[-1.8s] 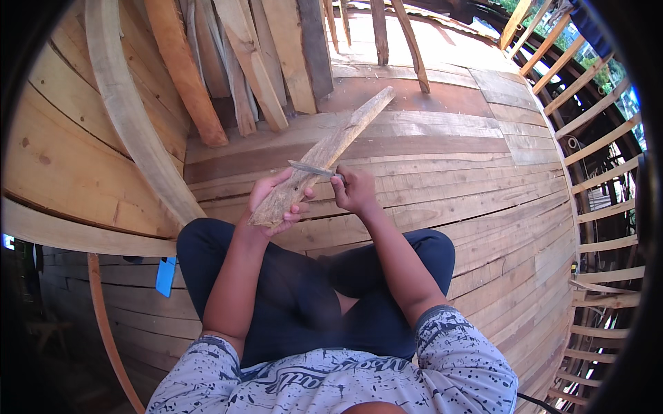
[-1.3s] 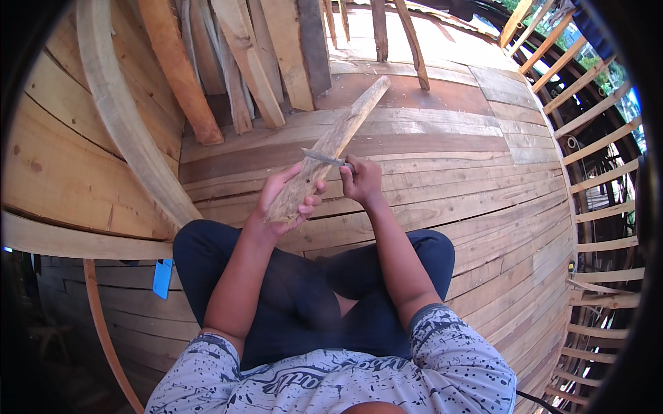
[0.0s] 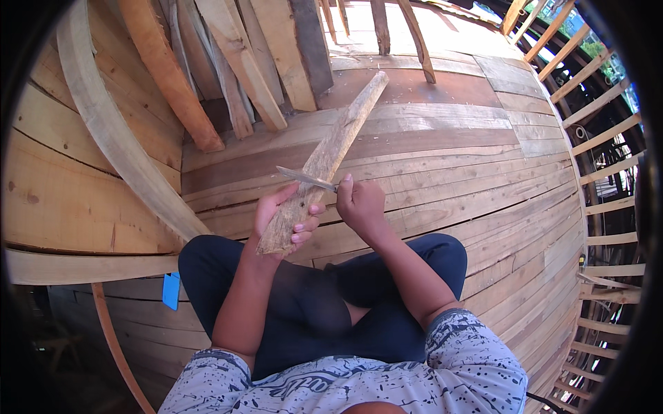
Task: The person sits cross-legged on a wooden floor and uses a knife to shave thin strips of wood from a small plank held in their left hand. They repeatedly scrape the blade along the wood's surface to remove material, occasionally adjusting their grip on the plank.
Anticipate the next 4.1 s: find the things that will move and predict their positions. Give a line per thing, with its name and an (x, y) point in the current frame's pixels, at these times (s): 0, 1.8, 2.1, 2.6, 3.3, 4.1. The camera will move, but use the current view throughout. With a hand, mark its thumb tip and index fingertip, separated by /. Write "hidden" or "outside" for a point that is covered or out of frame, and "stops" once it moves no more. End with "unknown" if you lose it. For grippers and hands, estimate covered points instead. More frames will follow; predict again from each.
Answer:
small dark-handled knife: (315, 181) (320, 168) (330, 162) (316, 171) (315, 185) (337, 161)
left hand: (292, 183)/(321, 183) (293, 176)/(322, 179) (296, 178)/(323, 181) (297, 179)/(323, 183) (291, 185)/(315, 194) (309, 191)/(326, 204)
right hand: (349, 171)/(350, 192) (346, 165)/(349, 186) (352, 157)/(353, 177) (345, 167)/(344, 186) (345, 165)/(347, 183) (356, 161)/(357, 177)

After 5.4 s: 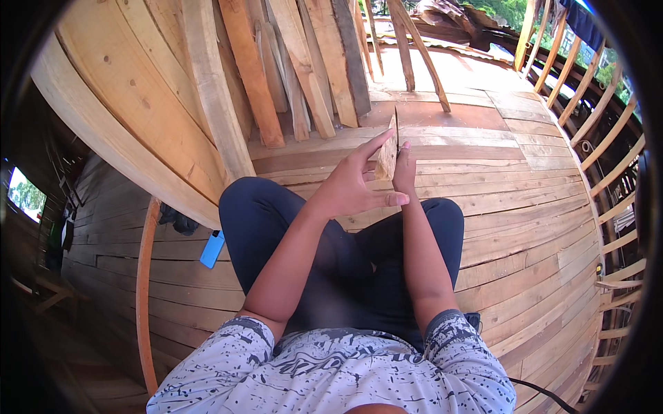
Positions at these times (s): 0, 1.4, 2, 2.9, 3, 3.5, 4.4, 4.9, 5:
small rough wooden plank: (387, 152) (324, 120) stops
small dark-handled knife: (398, 137) (346, 127) (347, 135) (338, 136) (328, 144) (365, 121) (344, 127) (352, 124) (372, 114)
left hand: (401, 192)/(387, 137) (322, 136)/(311, 128) (321, 140)/(305, 133) (317, 139)/(301, 131) (313, 145)/(300, 133) (320, 147)/(306, 134) (317, 141)/(302, 133) stops
right hand: (401, 142)/(384, 157) (356, 135)/(360, 148) (361, 135)/(360, 155) (355, 138)/(353, 159) (354, 139)/(353, 159) (372, 125)/(371, 141) (347, 133)/(358, 156) (359, 126)/(364, 149) (375, 120)/(372, 142)

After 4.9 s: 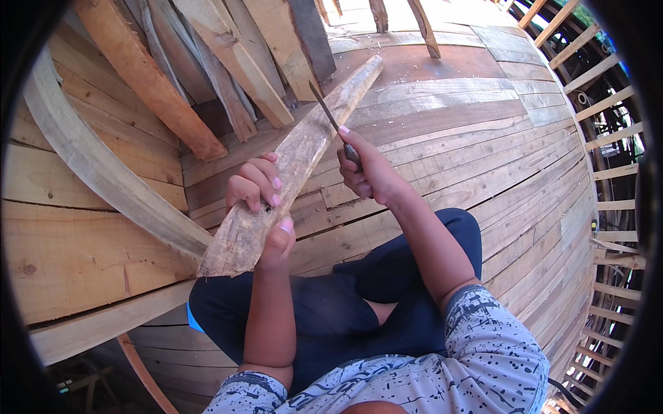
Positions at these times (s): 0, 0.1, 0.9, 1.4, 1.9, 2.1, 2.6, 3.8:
small dark-handled knife: (334, 123) (367, 101) (321, 135) (296, 170) (317, 138) (301, 161) (309, 145) (317, 133)
left hand: (292, 225)/(257, 206) (291, 224)/(256, 206) (278, 216)/(247, 199) (277, 215)/(243, 200) (286, 222)/(253, 204) (282, 226)/(250, 205) (282, 220)/(251, 200) (286, 219)/(253, 198)
right hand: (347, 126)/(361, 165) (373, 112)/(371, 149) (335, 158)/(339, 160) (313, 175)/(326, 178) (333, 152)/(342, 160) (325, 167)/(340, 174) (324, 166)/(339, 174) (330, 156)/(341, 166)

